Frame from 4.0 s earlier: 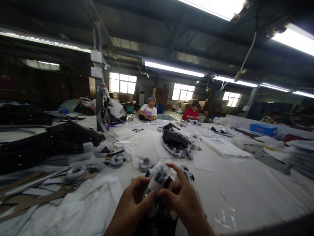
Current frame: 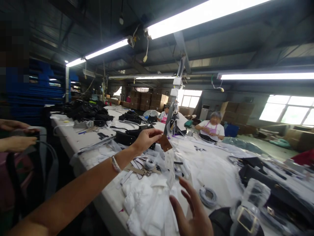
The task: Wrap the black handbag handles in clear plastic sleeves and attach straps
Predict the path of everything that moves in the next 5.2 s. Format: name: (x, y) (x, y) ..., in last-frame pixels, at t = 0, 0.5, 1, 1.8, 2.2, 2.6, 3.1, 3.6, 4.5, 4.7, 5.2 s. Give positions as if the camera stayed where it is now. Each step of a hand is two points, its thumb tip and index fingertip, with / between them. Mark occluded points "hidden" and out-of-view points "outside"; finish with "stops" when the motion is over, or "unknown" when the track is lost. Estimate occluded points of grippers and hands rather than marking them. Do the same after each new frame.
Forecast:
brown and white hang tags on string: (166, 147) (138, 178) (111, 178) (103, 179) (115, 199) (125, 215) outside outside hidden hidden hidden
left hand: (163, 136)/(163, 133) (133, 157)/(136, 151) (102, 159)/(104, 155) (95, 172)/(100, 168) (113, 190)/(118, 184) (127, 198)/(135, 198) outside/(156, 235) outside unknown
right hand: (174, 199)/(181, 183) (136, 196)/(136, 188) (120, 201)/(120, 200) (133, 180)/(131, 182) (137, 185)/(135, 185) (149, 193)/(147, 192) outside/(185, 233) outside unknown

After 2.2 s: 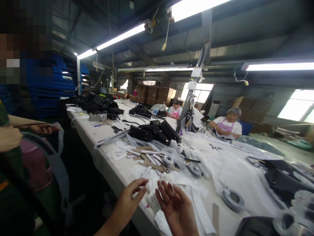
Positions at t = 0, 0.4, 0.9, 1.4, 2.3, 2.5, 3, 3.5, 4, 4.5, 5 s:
brown and white hang tags on string: (151, 197) (168, 216) outside outside hidden hidden hidden hidden hidden outside outside
left hand: (147, 188)/(148, 180) (166, 199)/(170, 197) outside outside unknown
right hand: (174, 185)/(171, 185) (190, 195)/(187, 194) outside outside unknown

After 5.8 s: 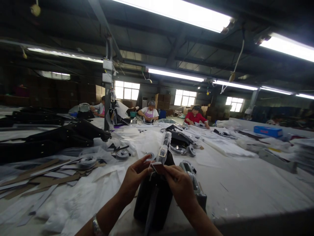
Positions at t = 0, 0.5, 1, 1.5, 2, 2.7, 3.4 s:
brown and white hang tags on string: (158, 168) (154, 170) (145, 207) (146, 215) (145, 206) (152, 223) (146, 203)
left hand: (153, 167)/(150, 155) (152, 175)/(159, 161) (145, 206)/(141, 191) (145, 212)/(142, 202) (147, 211)/(145, 201) (151, 220)/(144, 204) (140, 210)/(136, 197)
right hand: (164, 171)/(160, 168) (161, 170)/(156, 167) (164, 164)/(161, 163) (160, 164)/(154, 164) (158, 179)/(153, 175) (161, 185)/(155, 174) (167, 179)/(161, 166)

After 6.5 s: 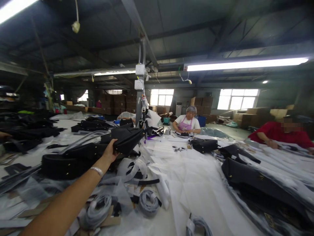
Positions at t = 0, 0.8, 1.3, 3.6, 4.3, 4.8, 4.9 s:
black strap in clear plastic sleeve: hidden hidden hidden (96, 184) (100, 149) outside hidden

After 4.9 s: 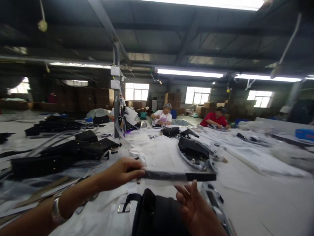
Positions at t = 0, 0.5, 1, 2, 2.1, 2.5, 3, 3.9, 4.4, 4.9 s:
black strap in clear plastic sleeve: (150, 174) (162, 193) (159, 160) (136, 179) (141, 185) (169, 198) (171, 207) (166, 222) (164, 228) (163, 230)
left hand: (144, 173)/(141, 180) (146, 199)/(153, 186) (163, 169)/(160, 169) (111, 165)/(110, 169) (117, 173)/(112, 181) (181, 202)/(186, 194) (183, 213)/(181, 215) outside outside outside
right hand: (191, 181)/(181, 180) (230, 193)/(219, 189) (201, 173)/(193, 161) (208, 207)/(204, 210) (212, 205)/(206, 208) (218, 218)/(207, 216) outside outside outside outside

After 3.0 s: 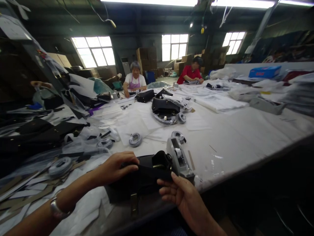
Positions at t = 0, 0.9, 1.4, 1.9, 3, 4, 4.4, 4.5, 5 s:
black strap in clear plastic sleeve: (125, 167) (119, 180) (118, 185) (118, 186) (124, 175) (132, 168) (136, 159) (136, 159) (125, 168)
left hand: (138, 167)/(138, 168) (122, 195)/(134, 191) (122, 195)/(130, 193) (122, 195)/(129, 193) (131, 174)/(137, 175) (165, 167)/(167, 162) (164, 155)/(165, 152) (163, 155)/(164, 153) (163, 159)/(161, 154)
right hand: (171, 172)/(163, 177) (169, 181)/(168, 174) (170, 184)/(167, 176) (170, 190)/(168, 178) (176, 176)/(171, 188) (175, 164)/(169, 168) (171, 160)/(166, 152) (170, 160)/(166, 154) (165, 164)/(162, 155)

